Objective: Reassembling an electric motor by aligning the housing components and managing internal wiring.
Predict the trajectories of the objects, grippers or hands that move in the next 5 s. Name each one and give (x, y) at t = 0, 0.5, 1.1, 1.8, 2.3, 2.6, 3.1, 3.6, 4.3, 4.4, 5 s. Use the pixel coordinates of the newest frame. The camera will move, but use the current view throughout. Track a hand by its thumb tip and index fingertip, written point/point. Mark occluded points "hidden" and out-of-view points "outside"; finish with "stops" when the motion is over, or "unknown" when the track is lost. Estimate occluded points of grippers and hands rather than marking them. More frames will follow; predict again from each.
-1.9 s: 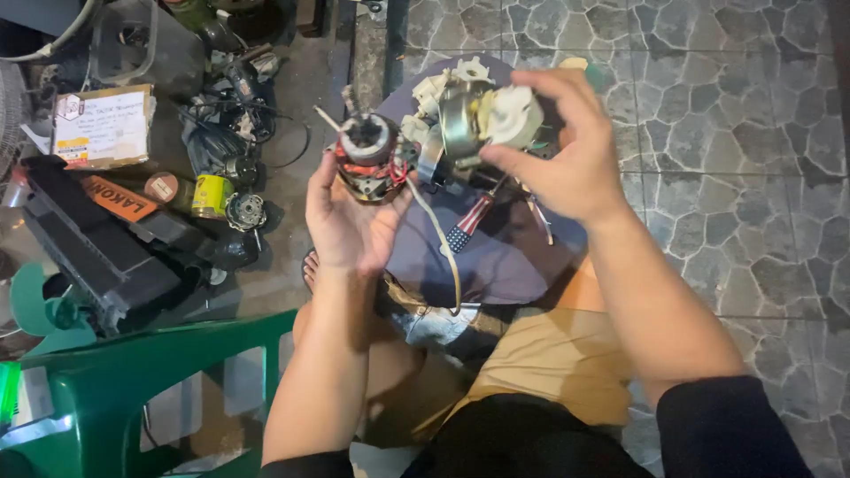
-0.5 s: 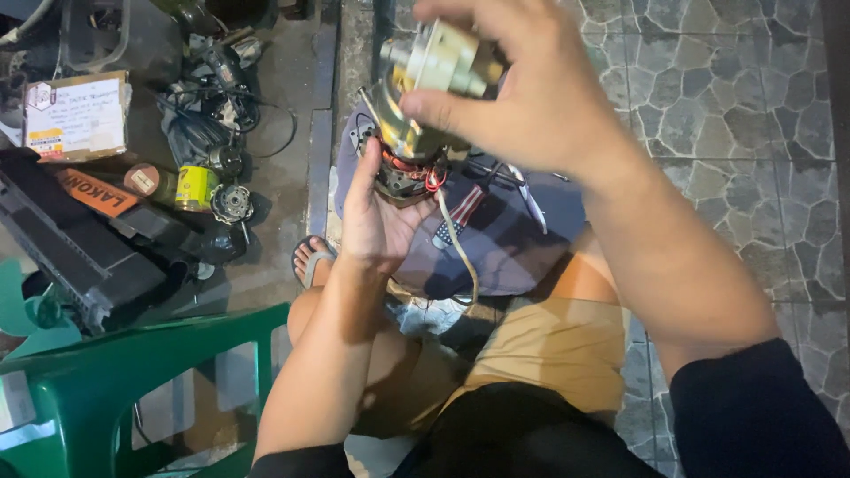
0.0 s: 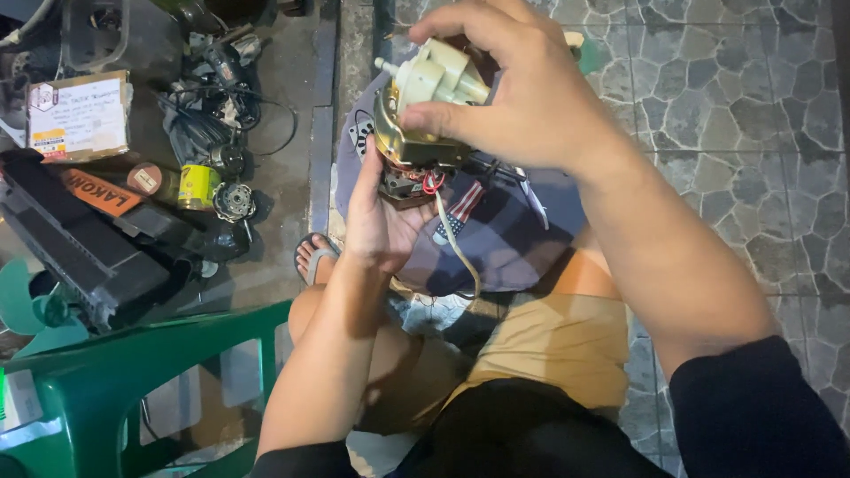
motor body with copper windings, shaft and white cable: (410, 179) (405, 180) (407, 172) (411, 162) (403, 186) (404, 192) (401, 193) (405, 193) (404, 198) (404, 198) (399, 185)
metal motor end cover with white gearbox: (428, 102) (419, 109) (429, 100) (442, 92) (442, 136) (449, 147) (452, 143) (452, 135) (455, 153) (457, 151) (454, 137)
left hand: (369, 144)/(416, 138) (363, 141)/(413, 134) (363, 152)/(416, 137) (368, 142)/(418, 137) (372, 149)/(377, 112) (380, 154)/(380, 112) (375, 152)/(389, 114) (381, 151)/(394, 118) (389, 159)/(395, 117) (388, 156)/(390, 112) (365, 152)/(377, 108)
right hand: (412, 127)/(418, 38) (409, 137)/(401, 53) (435, 119)/(432, 50) (441, 112)/(442, 31) (456, 199)/(444, 85) (464, 213)/(455, 98) (463, 210)/(451, 86) (449, 196)/(454, 66) (475, 215)/(456, 107) (474, 213)/(459, 104) (454, 194)/(454, 91)

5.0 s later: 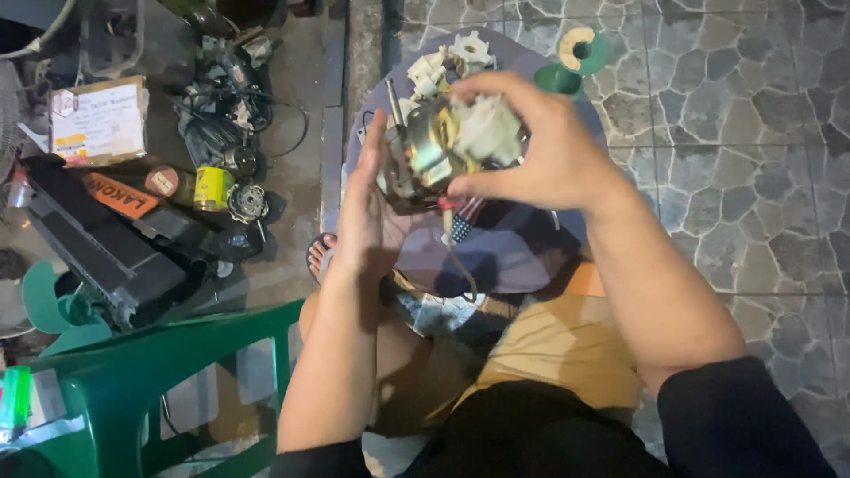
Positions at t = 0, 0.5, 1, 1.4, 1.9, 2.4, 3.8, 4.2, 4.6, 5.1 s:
motor body with copper windings, shaft and white cable: (405, 187) (419, 173) (434, 174) (442, 174) (437, 176) (409, 155) (399, 164) (392, 135) (397, 139) (398, 140)
metal motor end cover with white gearbox: (460, 139) (471, 117) (463, 103) (473, 96) (483, 99) (486, 127) (459, 172) (451, 157) (440, 166) (429, 170)
left hand: (372, 154)/(383, 111) (416, 187)/(402, 125) (432, 192)/(440, 159) (437, 209)/(428, 161) (440, 203)/(413, 155) (375, 167)/(352, 140) (359, 161)/(379, 138) (348, 144)/(385, 125) (363, 145)/(415, 132) (361, 147)/(408, 132)
right hand: (460, 196)/(458, 94) (451, 165)/(484, 58) (439, 145)/(464, 51) (462, 108)/(476, 50) (479, 116)/(499, 49) (463, 152)/(491, 99) (428, 207)/(453, 133) (415, 196)/(469, 124) (399, 191)/(457, 126) (389, 189)/(442, 122)

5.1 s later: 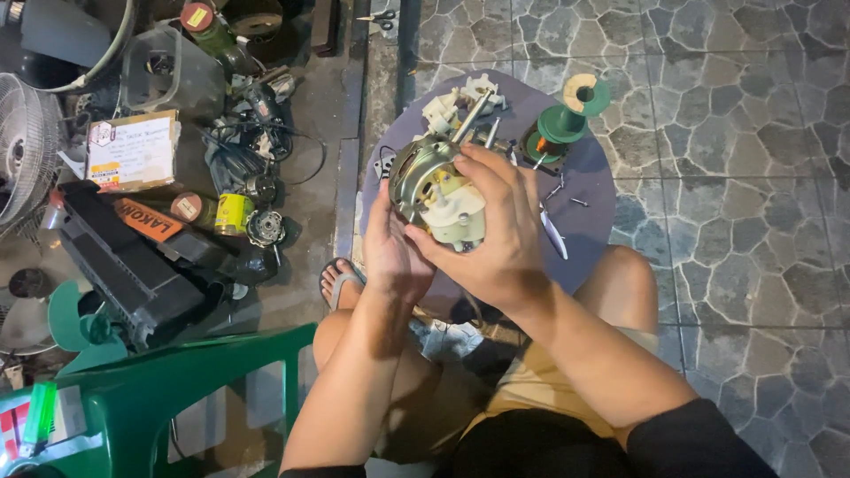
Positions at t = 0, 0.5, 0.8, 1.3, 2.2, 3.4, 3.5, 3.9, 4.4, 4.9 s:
motor body with copper windings, shaft and white cable: (416, 174) (420, 175) (424, 169) (405, 165) (425, 202) (452, 221) (448, 224) (422, 226) (436, 227) (441, 241)
metal motor end cover with white gearbox: (445, 202) (438, 209) (422, 192) (375, 179) (427, 223) (478, 251) (467, 256) (432, 258) (447, 261) (447, 273)
small metal screw: (579, 202) (579, 202) (579, 202) hidden hidden hidden hidden hidden hidden (484, 215)
left hand: (381, 179)/(424, 165) (356, 203)/(400, 152) (407, 221)/(393, 162) (345, 199)/(387, 147) (424, 247)/(393, 186) (492, 285)/(443, 197) (473, 289)/(435, 201) (434, 282)/(409, 203) (436, 285)/(422, 206) (416, 237)/(407, 201)
right hand: (407, 220)/(458, 161) (398, 230)/(460, 166) (408, 224)/(453, 138) (583, 175)/(583, 161) (541, 207)/(525, 188) (505, 221)/(495, 213) (496, 223)/(485, 216) (476, 238)/(456, 225) (486, 238)/(471, 224) (488, 215)/(490, 201)

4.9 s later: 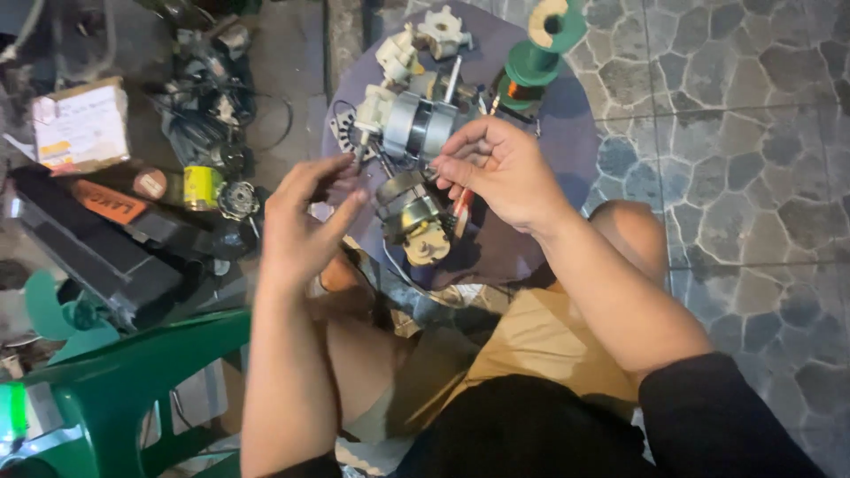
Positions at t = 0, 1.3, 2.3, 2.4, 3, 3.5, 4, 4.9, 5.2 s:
small metal screw: (432, 166) (402, 176) (393, 149) (397, 143) (405, 141) (413, 135) (421, 140) (413, 146) (421, 142)
left hand: (369, 196)/(352, 157) (392, 175)/(390, 171) (381, 147)/(383, 150) (383, 143)/(383, 148) (387, 135)/(403, 160) (401, 138)/(410, 156) (422, 147)/(421, 138) (391, 143)/(406, 169) (420, 149)/(421, 142)
right hand: (445, 164)/(447, 148) (410, 187)/(403, 167) (400, 155)/(388, 137) (408, 160)/(400, 143) (416, 153)/(411, 141) (427, 140)/(422, 140) (436, 141)/(433, 135) (428, 143)/(427, 139) (436, 143)/(432, 141)

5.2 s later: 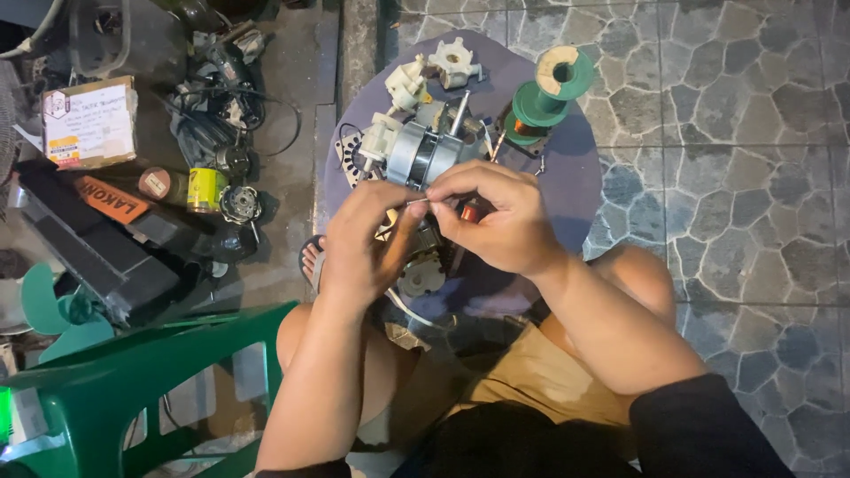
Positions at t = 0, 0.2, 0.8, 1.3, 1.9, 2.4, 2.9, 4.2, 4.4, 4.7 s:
motor body with copper windings, shaft and white cable: (418, 235) (418, 235) (418, 235) (418, 235) (418, 235) (418, 235) (403, 232) (370, 204) (361, 181) (374, 174)
metal motor end cover with white gearbox: (421, 268) (421, 268) (421, 268) (421, 268) (421, 268) (421, 268) (417, 263) (386, 244) (394, 223) (418, 208)
small metal screw: (422, 198) (420, 201) (376, 181) (341, 166) (408, 191) (447, 162) (458, 161) (451, 169) (431, 167) (419, 139)
left hand: (422, 203)/(423, 196) (406, 199)/(413, 231) (372, 185)/(354, 189) (351, 175)/(338, 160) (400, 204)/(392, 184) (393, 246)/(354, 148) (414, 274)/(400, 196) (388, 244)/(358, 175) (379, 222)/(341, 161) (407, 199)/(360, 160)
right hand: (437, 199)/(433, 199) (432, 202)/(430, 202) (536, 171)/(536, 167) (541, 192)/(539, 184) (425, 196)/(413, 189) (460, 171)/(451, 160) (470, 176)/(461, 151) (465, 167)/(449, 163) (442, 173)/(432, 162) (439, 152)/(431, 137)

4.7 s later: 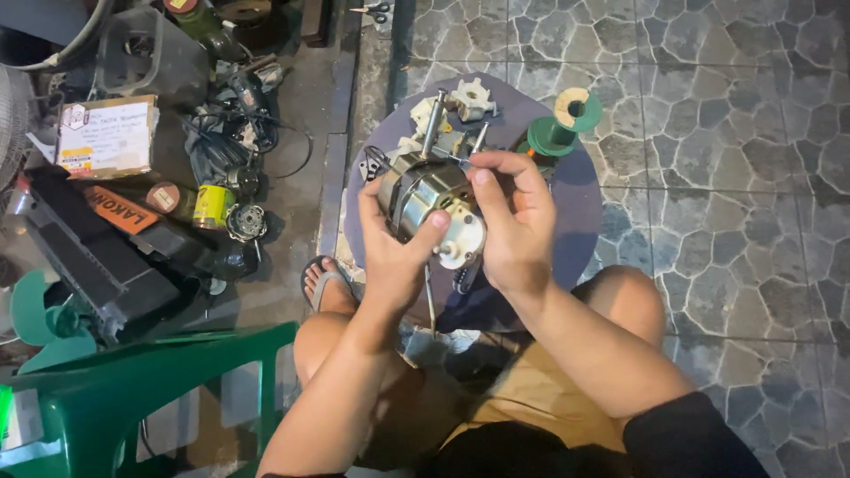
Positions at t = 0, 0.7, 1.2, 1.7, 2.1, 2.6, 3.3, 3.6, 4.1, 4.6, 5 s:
motor body with copper windings, shaft and white cable: (416, 191) (419, 191) (413, 205) (412, 207) (412, 211) (420, 217) (422, 219) (422, 217) (430, 210) (442, 197) (478, 171)
metal motor end cover with white gearbox: (448, 227) (440, 233) (450, 242) (448, 239) (441, 236) (451, 253) (448, 267) (442, 270) (420, 265) (426, 242) (433, 205)
small metal screw: (461, 162) (458, 178) (455, 183) (453, 204) (448, 211) (453, 210) hidden hidden hidden hidden hidden
left hand: (442, 216)/(395, 180) (420, 210)/(398, 178) (471, 241)/(397, 183) (473, 231)/(395, 178) (467, 221)/(396, 176) (476, 243)/(413, 185) (467, 254)/(424, 185) (436, 229)/(421, 188) (406, 223)/(408, 192) (362, 186)/(401, 156) (452, 248)/(374, 153)
right hand: (479, 175)/(471, 161) (469, 184)/(460, 177) (467, 178)/(457, 174) (470, 207)/(462, 207) (464, 214)/(457, 211) (465, 213)/(458, 202) (460, 226)/(450, 203) (455, 221)/(444, 202) (444, 285)/(466, 166) (449, 252)/(465, 187) (432, 229)/(502, 166)

